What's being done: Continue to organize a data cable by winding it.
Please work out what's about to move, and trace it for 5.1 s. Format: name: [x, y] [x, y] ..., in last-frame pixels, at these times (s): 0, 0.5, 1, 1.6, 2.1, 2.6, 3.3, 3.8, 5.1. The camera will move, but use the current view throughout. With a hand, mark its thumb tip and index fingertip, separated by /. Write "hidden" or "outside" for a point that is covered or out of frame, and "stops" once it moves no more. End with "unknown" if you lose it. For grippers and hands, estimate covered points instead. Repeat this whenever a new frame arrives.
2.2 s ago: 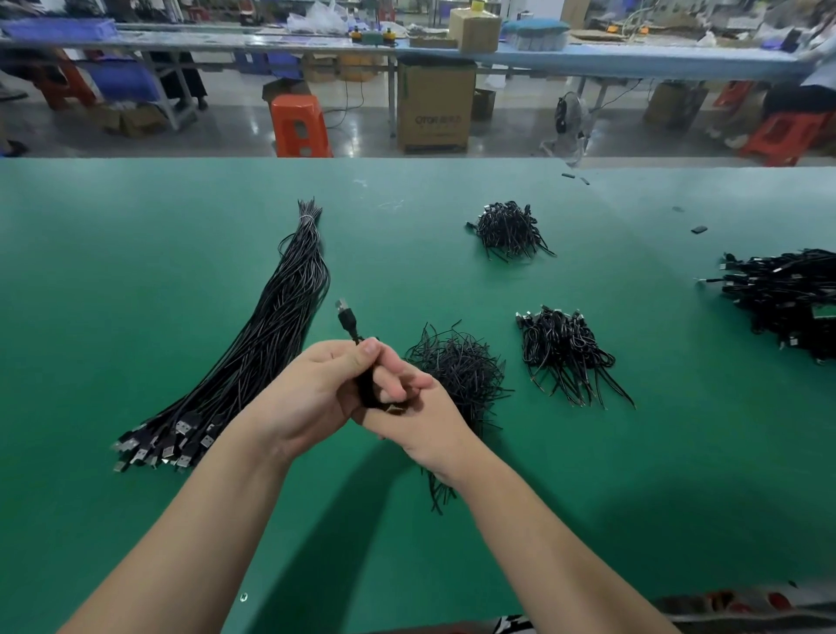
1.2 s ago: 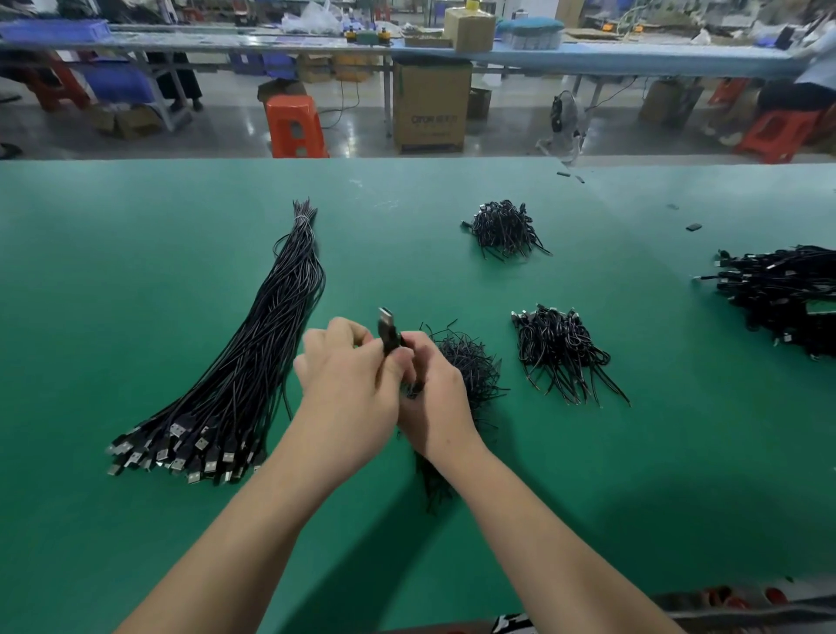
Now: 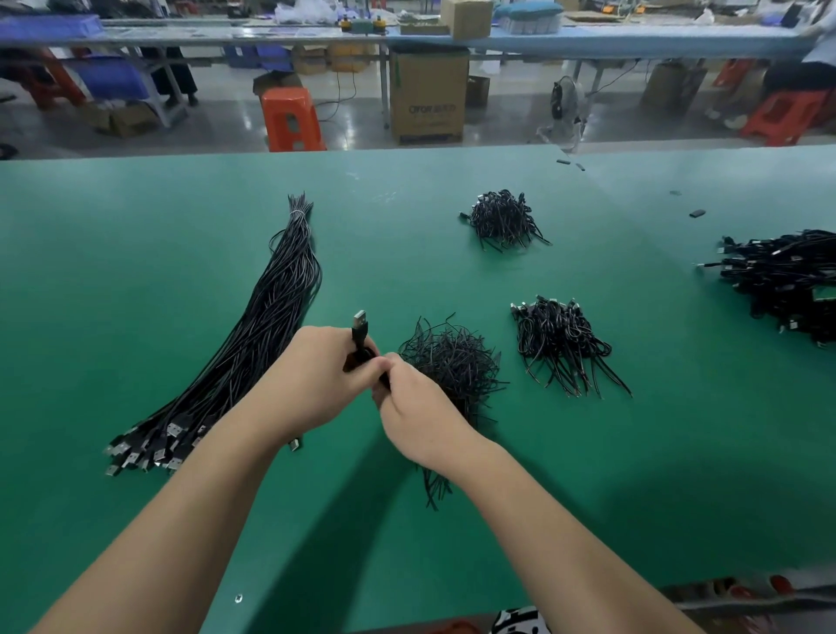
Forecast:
black USB data cable: [372, 366] [387, 337] [451, 319] [446, 324] [427, 335] [400, 356] [383, 379] [372, 400] [366, 407]
black twist tie: hidden hidden hidden [393, 391] [373, 381] [395, 370] [387, 371] [384, 385] [379, 389]
left hand: [384, 356]/[377, 372] [406, 341]/[406, 346] [399, 369]/[386, 381] [388, 389]/[385, 398] [362, 366]/[359, 372] [368, 372]/[378, 374] [373, 358]/[378, 367] [378, 374]/[381, 386] [379, 393]/[371, 398]
right hand: [374, 381]/[374, 387] [401, 348]/[390, 365] [455, 327]/[463, 355] [451, 331]/[459, 361] [427, 343]/[436, 374] [403, 366]/[400, 390] [386, 379]/[391, 406] [385, 396]/[399, 405] [380, 399]/[402, 405]

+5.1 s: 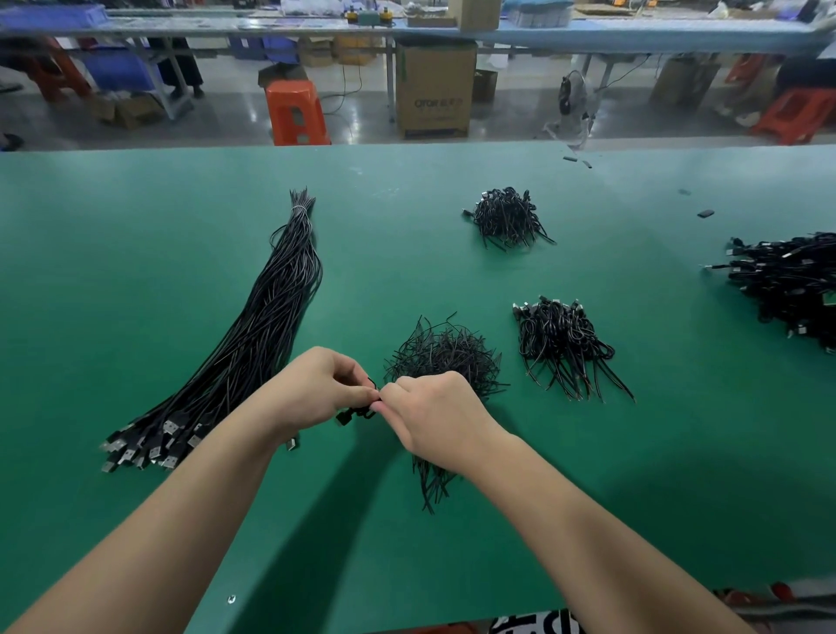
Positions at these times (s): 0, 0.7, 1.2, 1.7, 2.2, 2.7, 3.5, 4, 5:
black USB data cable: [363, 409] [388, 366] [416, 387] [393, 368] [401, 370] [397, 371] [387, 357] [382, 367] [446, 358]
black twist tie: [376, 391] [381, 363] [384, 364] [387, 365] [389, 362] [387, 362] [384, 361] hidden hidden
left hand: [376, 395]/[368, 400] [372, 363]/[373, 370] [387, 374]/[384, 380] [379, 367]/[373, 376] [376, 366]/[378, 371] [360, 368]/[377, 370] [369, 361]/[370, 371] [363, 360]/[369, 367] [339, 394]/[333, 390]
right hand: [377, 401]/[400, 407] [391, 355]/[379, 356] [389, 367]/[393, 369] [385, 360]/[394, 381] [399, 361]/[385, 356] [388, 343]/[385, 359] [388, 354]/[383, 365] [379, 361]/[373, 398] [439, 363]/[437, 370]

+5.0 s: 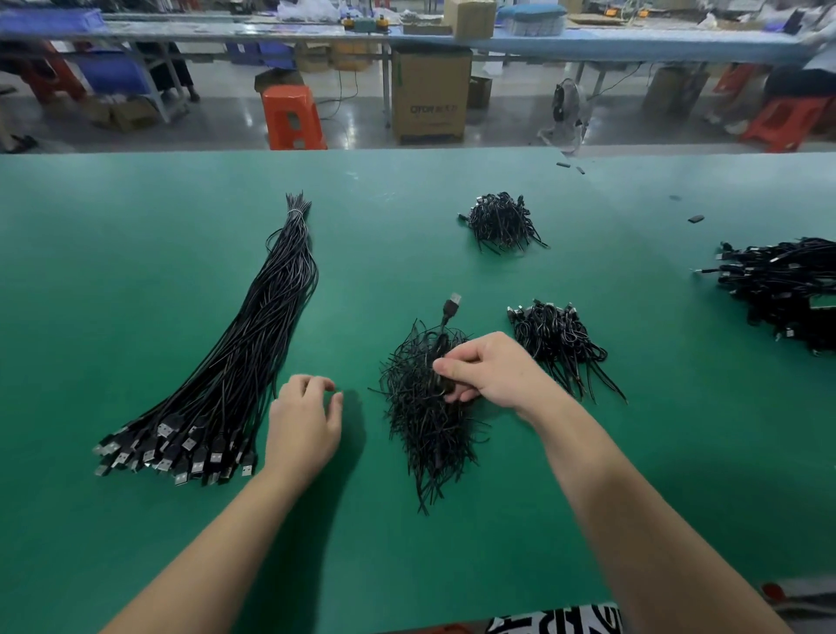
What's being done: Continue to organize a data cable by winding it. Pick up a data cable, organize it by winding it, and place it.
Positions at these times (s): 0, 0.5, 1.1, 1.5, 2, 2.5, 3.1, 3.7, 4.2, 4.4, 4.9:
black USB data cable: [440, 359] [559, 322] [566, 331] [572, 331] stops
black USB data cable: hidden hidden hidden hidden hidden hidden [285, 365] [290, 360] [294, 370] [304, 388] [314, 462]
left hand: [335, 397]/[329, 392] [325, 413]/[319, 402] [324, 412]/[320, 402] [323, 414]/[319, 402] [324, 412]/[320, 403] [312, 420]/[298, 397] [283, 414]/[299, 387] [300, 428]/[310, 393] [324, 403]/[316, 391] [328, 404]/[329, 401] [355, 437]/[333, 462]
right hand: [434, 365]/[432, 372] [551, 312]/[569, 329] [560, 313]/[582, 326] [566, 320]/[587, 331] [573, 304]/[587, 321] [372, 338]/[371, 343] [325, 425]/[335, 401] [342, 435]/[328, 432] [343, 328]/[335, 336] [403, 266]/[389, 273] [479, 242]/[474, 247]

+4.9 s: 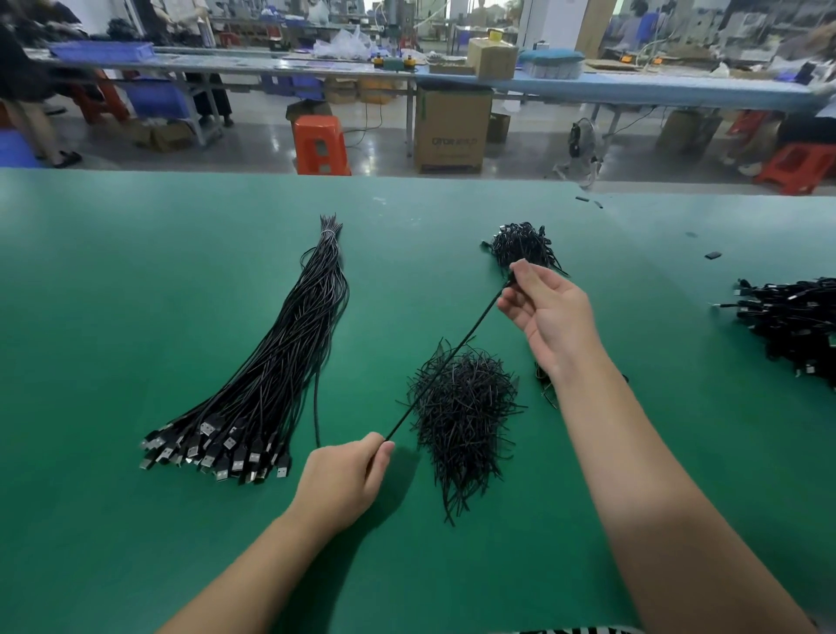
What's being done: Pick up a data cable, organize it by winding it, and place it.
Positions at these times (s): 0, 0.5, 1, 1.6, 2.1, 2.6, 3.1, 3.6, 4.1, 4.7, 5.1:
black USB data cable: [353, 464] [350, 550] [357, 553] [380, 494] [410, 391] [382, 363] [398, 387] [355, 347] [387, 388] [375, 363] [376, 368]
left hand: [388, 444]/[366, 467] [437, 366]/[447, 379] [439, 367]/[444, 392] [354, 302]/[398, 299] [410, 392]/[402, 442] [357, 315]/[393, 322] [397, 387]/[391, 425] [336, 303]/[373, 307] [383, 401]/[374, 430] [363, 322]/[399, 331] [368, 318]/[393, 329]
right hand: [515, 266]/[509, 271] [431, 332]/[433, 332] [422, 345]/[427, 347] [386, 361]/[398, 395] [397, 369]/[416, 391] [387, 353]/[398, 384] [397, 365]/[407, 394] [384, 373]/[391, 400] [400, 365]/[405, 389] [389, 368]/[392, 398] [383, 384]/[383, 419]

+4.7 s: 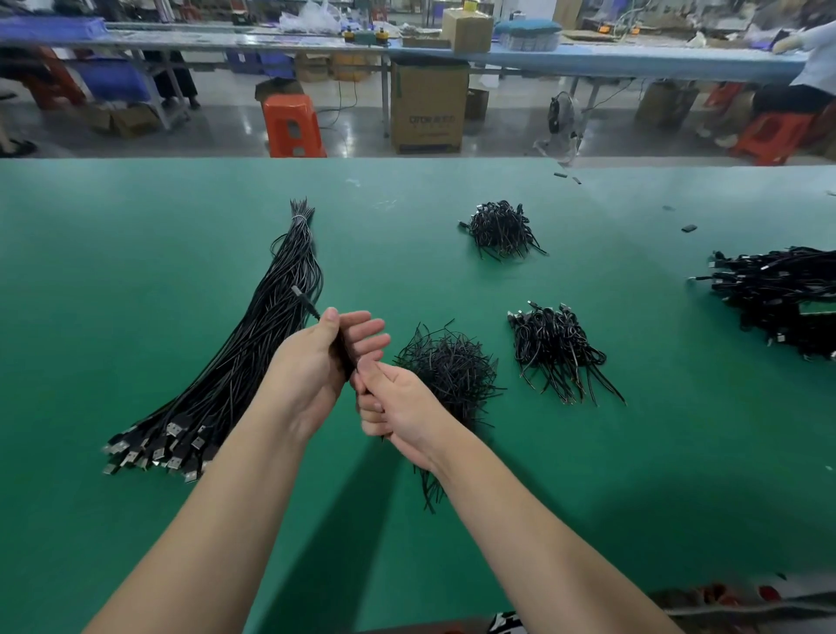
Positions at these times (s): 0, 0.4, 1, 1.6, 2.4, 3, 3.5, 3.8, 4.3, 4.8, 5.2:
black USB data cable: [344, 353] [345, 358] [346, 364] [380, 365] [365, 367] [369, 350] [436, 324] [436, 334] [435, 335] [394, 344] [391, 348]
black twist tie: hidden hidden hidden hidden hidden hidden [381, 391] [384, 394] [373, 400] [379, 347] [387, 361]
left hand: [329, 310]/[367, 319] [333, 306]/[361, 317] [361, 322]/[384, 341] [361, 337]/[377, 374] [378, 357]/[364, 370] [384, 353]/[374, 361] [368, 373]/[372, 369] [386, 396]/[387, 391] [365, 402]/[370, 401] [372, 354]/[376, 354] [385, 364]/[391, 367]
right hand: [358, 357]/[362, 389] [353, 374]/[353, 410] [336, 388]/[341, 373] [367, 386]/[374, 377] [377, 379]/[379, 381] [376, 366]/[362, 381] [434, 331]/[428, 357] [437, 341]/[430, 365] [437, 345]/[430, 368] [399, 352]/[389, 376] [396, 355]/[396, 378]

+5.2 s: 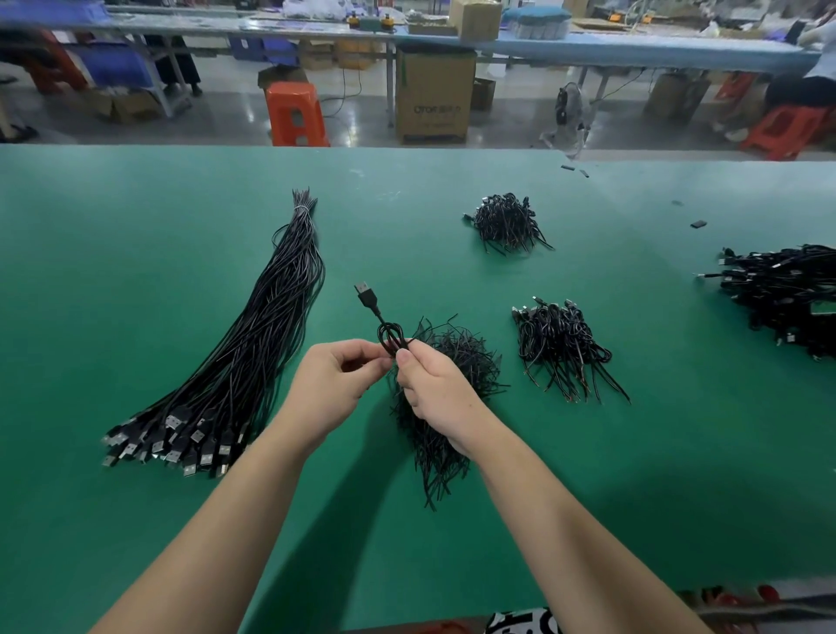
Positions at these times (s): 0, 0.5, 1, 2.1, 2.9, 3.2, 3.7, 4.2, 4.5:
black USB data cable: [395, 344] [402, 367] [378, 364] [385, 360] [386, 361] [389, 363] [403, 368] [409, 367] [406, 374]
left hand: [388, 361]/[395, 363] [379, 356]/[393, 361] [370, 343]/[376, 351] [383, 354]/[383, 353] [380, 356]/[380, 357] [385, 354]/[379, 358] [382, 362]/[380, 356] [395, 356]/[390, 353] [392, 362]/[383, 366]
right hand: [400, 352]/[399, 375] [391, 358]/[395, 380] [381, 357]/[373, 385] [394, 365]/[389, 362] [409, 389]/[395, 366] [406, 384]/[394, 362] [392, 348]/[382, 368] [401, 348]/[388, 365] [396, 353]/[385, 377]

